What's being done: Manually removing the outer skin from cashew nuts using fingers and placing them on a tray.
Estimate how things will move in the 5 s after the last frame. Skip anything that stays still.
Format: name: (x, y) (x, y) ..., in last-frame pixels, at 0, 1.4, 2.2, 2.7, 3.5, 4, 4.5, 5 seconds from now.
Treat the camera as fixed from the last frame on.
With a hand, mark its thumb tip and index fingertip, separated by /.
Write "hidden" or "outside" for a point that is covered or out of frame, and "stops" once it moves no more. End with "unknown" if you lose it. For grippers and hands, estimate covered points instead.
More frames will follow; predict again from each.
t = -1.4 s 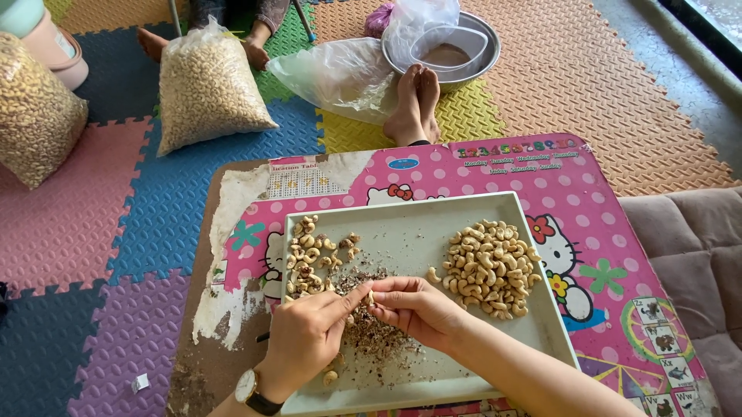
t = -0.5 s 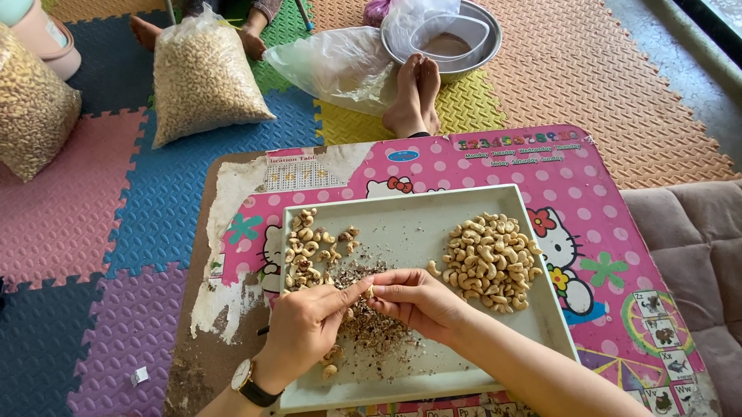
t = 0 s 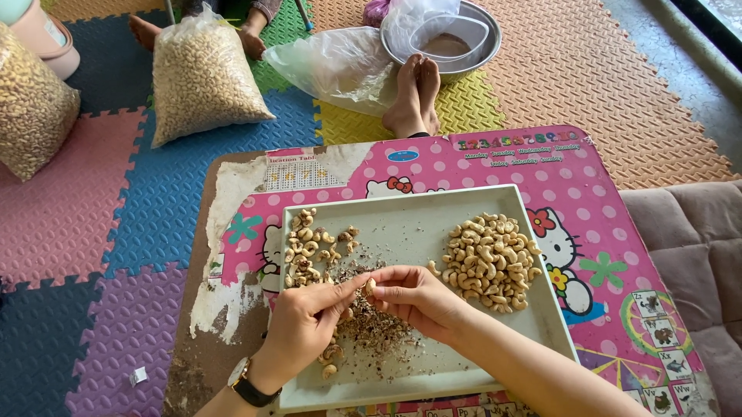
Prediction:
left hand: (343, 303)/(368, 276) (340, 305)/(371, 277) (345, 298)/(354, 269) (352, 302)/(364, 272) (345, 301)/(366, 277) (355, 311)/(357, 311) (348, 301)/(348, 300) (350, 305)/(364, 273)

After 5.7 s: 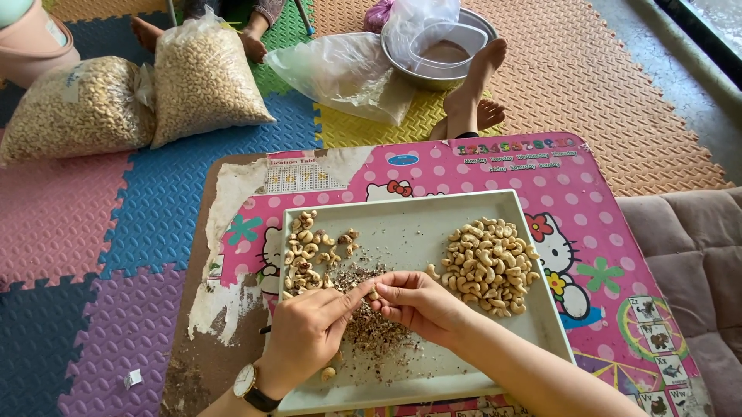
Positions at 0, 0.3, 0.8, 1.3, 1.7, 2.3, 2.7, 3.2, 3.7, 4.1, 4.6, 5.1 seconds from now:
small dark-handled peeling knife: (318, 312) (318, 315) (327, 309) (319, 299) (306, 297) (297, 300) (303, 306) (330, 309) (329, 315) (328, 316) (323, 313) (316, 313)
pale cashew nut: (373, 293) (372, 292) (366, 299) (473, 264) hidden hidden hidden hidden hidden hidden hidden hidden
cashew nut with brown skin patches: (328, 240) (328, 240) (328, 240) (328, 240) (328, 240) (317, 237) (369, 286) (379, 281) stops
left hand: (348, 309)/(373, 279) (345, 305)/(368, 274) (344, 303)/(347, 293) (334, 295)/(330, 297) (334, 292)/(335, 282) (322, 286)/(335, 293) (329, 288)/(343, 281) (357, 298)/(364, 261) (362, 306)/(372, 264) (361, 306)/(372, 266) (349, 306)/(371, 266) (342, 300)/(359, 262)
right hand: (382, 289)/(372, 287) (382, 288)/(372, 287) (375, 307)/(369, 295) (479, 268)/(475, 260) (369, 263)/(364, 255) (331, 243)/(323, 236) (378, 289)/(368, 273) (391, 278)/(375, 272) (389, 284)/(375, 278) stops

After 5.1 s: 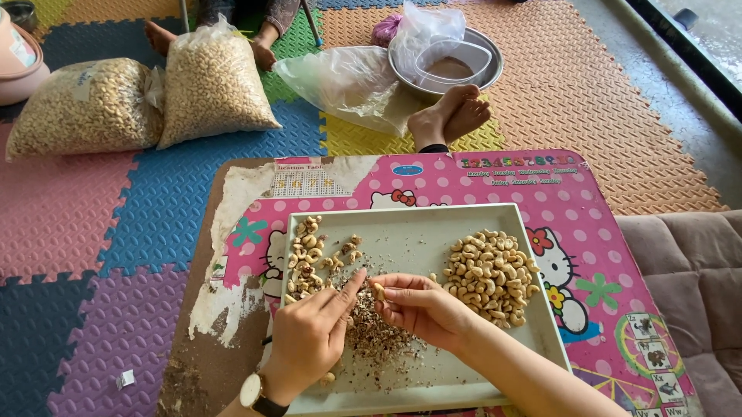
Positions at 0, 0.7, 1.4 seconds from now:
left hand: (343, 304)/(362, 267) (350, 310)/(372, 275) (359, 310)/(372, 278)

